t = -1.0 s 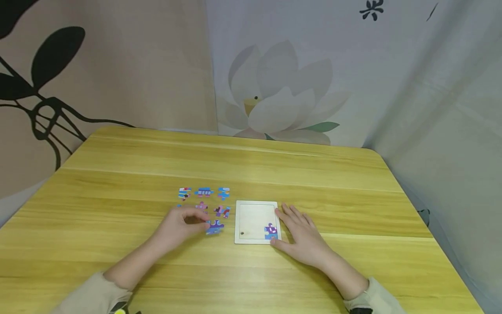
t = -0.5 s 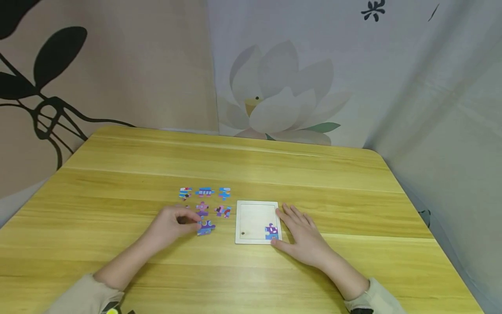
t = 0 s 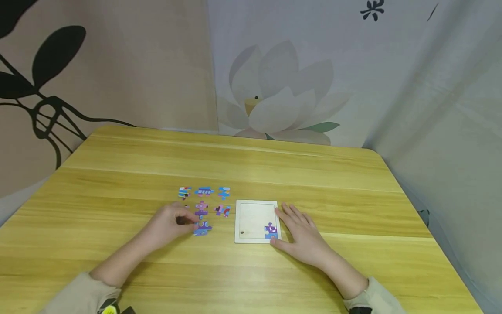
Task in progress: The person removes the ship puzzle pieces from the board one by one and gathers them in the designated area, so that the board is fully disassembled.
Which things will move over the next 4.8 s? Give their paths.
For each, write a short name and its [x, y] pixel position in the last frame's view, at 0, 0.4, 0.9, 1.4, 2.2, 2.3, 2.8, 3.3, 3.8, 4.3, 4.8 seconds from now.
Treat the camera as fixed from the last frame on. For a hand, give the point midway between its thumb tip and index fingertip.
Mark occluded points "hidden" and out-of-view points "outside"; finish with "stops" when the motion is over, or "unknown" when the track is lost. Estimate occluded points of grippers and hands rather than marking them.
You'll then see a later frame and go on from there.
left hand: [194, 226] [193, 227] [196, 223] [211, 222] [240, 225] [245, 225] [258, 225] [266, 227] stops

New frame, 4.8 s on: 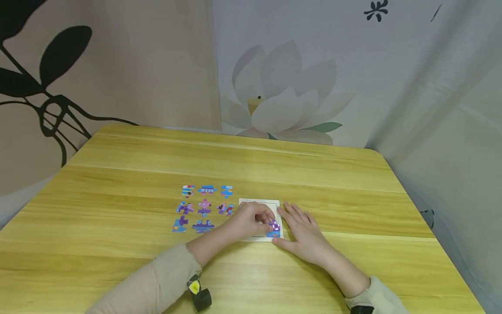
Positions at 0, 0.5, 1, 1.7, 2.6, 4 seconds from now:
corner puzzle piece with purple lifebuoy: [274, 229] [273, 227] [264, 225] [241, 226] [225, 227] [223, 228]
left hand: [269, 226] [268, 224] [260, 220] [237, 220] [221, 223] [219, 223]

